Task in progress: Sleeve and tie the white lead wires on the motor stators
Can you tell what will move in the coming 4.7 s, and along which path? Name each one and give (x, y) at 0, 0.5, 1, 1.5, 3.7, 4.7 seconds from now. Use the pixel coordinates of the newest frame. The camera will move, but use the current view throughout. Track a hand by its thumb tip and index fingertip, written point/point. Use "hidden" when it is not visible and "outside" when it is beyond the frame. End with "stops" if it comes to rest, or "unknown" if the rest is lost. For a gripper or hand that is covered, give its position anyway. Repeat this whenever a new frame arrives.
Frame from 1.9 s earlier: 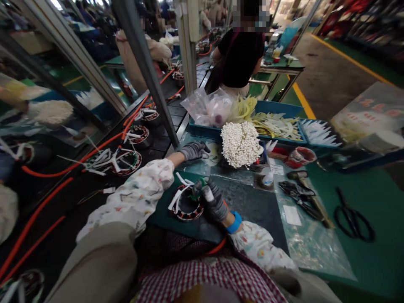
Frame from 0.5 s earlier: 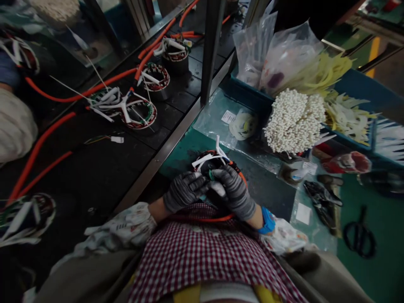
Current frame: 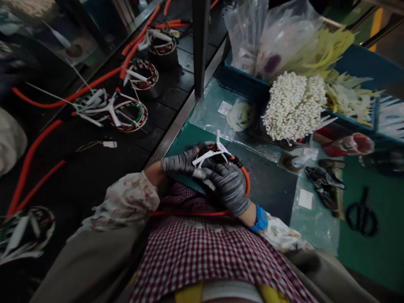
motor stator with white leads and orange cable: (213, 166) (212, 180) (214, 179) (222, 180) (217, 158) (218, 159)
green curved circuit board: hidden hidden hidden hidden (207, 157) (224, 168)
left hand: (207, 177)/(216, 146) (206, 192)/(218, 163) (211, 188)/(218, 163) (218, 191)/(226, 168) (207, 173)/(219, 170) (222, 176)/(222, 170)
right hand: (201, 179)/(200, 171) (207, 193)/(197, 191) (221, 186)/(216, 178) (220, 187)/(225, 164) (289, 149)/(291, 152) (226, 182)/(224, 177)

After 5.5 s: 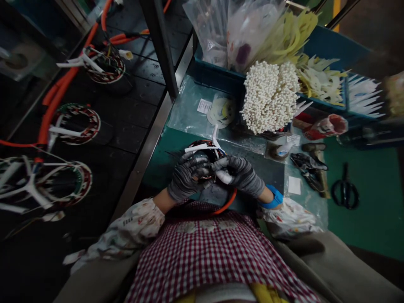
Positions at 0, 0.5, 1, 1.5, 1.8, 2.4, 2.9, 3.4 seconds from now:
green curved circuit board: (208, 170) (207, 169) (192, 166) (207, 167) (212, 164) (213, 159) (214, 156) (214, 153)
thin white tie string: hidden hidden hidden hidden hidden (232, 179) (212, 184) (209, 163)
left hand: (212, 177)/(211, 171) (206, 174)/(207, 173) (191, 169)/(206, 170) unknown
right hand: (216, 171)/(213, 170) (205, 188)/(204, 187) (217, 154)/(218, 140) (209, 147)/(207, 134) (243, 123)/(246, 122) (252, 159)/(253, 158) (239, 195)/(219, 200) (204, 172)/(206, 161)

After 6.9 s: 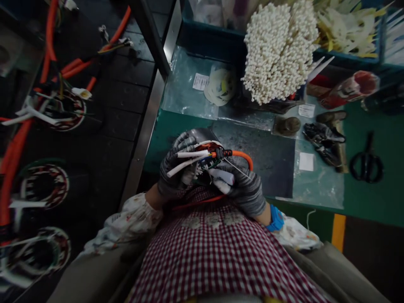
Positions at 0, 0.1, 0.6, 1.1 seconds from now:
motor stator with white leads and orange cable: (203, 164) (203, 165) (218, 155) (228, 140)
thin white tie string: (232, 166) (232, 165) (232, 153) (230, 151)
left hand: (195, 166)/(196, 146) (193, 164)/(193, 144) (213, 152)/(218, 137) (231, 117)/(224, 115)
right hand: (214, 180)/(210, 167) (212, 179)/(209, 167) (226, 169)/(226, 158) (237, 152)/(237, 147)

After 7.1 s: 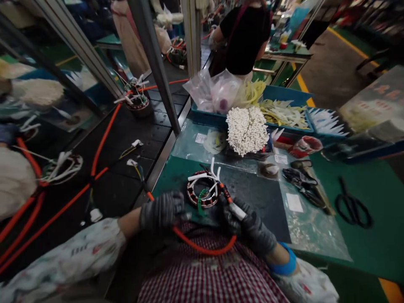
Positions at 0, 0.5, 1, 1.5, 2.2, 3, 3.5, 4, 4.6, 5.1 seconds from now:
motor stator with white leads and orange cable: (203, 191) (206, 189) (205, 186) (204, 190) (208, 186) (202, 186) (205, 186) (204, 186) (207, 192) (209, 200)
green curved circuit board: (202, 200) (202, 200) (217, 204) (232, 208) (246, 174) (220, 183) (232, 176) (204, 188) hidden hidden
left hand: (183, 215)/(188, 212) (195, 193)/(196, 192) (215, 200)/(223, 190) (226, 191)/(230, 189) (226, 191)/(226, 185) (212, 143)/(209, 139) (204, 196)/(208, 194) (202, 212)/(207, 205) (205, 206)/(209, 172) (204, 216)/(206, 185)
right hand: (229, 205)/(219, 207) (215, 194)/(206, 184) (209, 181)/(207, 177) (239, 216)/(226, 199) (244, 173)/(241, 176) (215, 192)/(215, 188) (240, 168)/(231, 175) (204, 195)/(199, 190) (203, 209)/(197, 203) (206, 216)/(196, 212)

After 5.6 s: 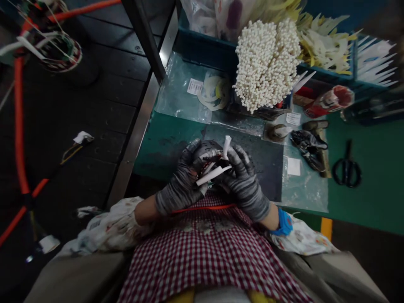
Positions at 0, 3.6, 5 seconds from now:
motor stator with white leads and orange cable: (211, 168) (201, 143) (205, 143)
left hand: (207, 179)/(217, 153) (196, 162)/(210, 154) (213, 162)/(212, 158)

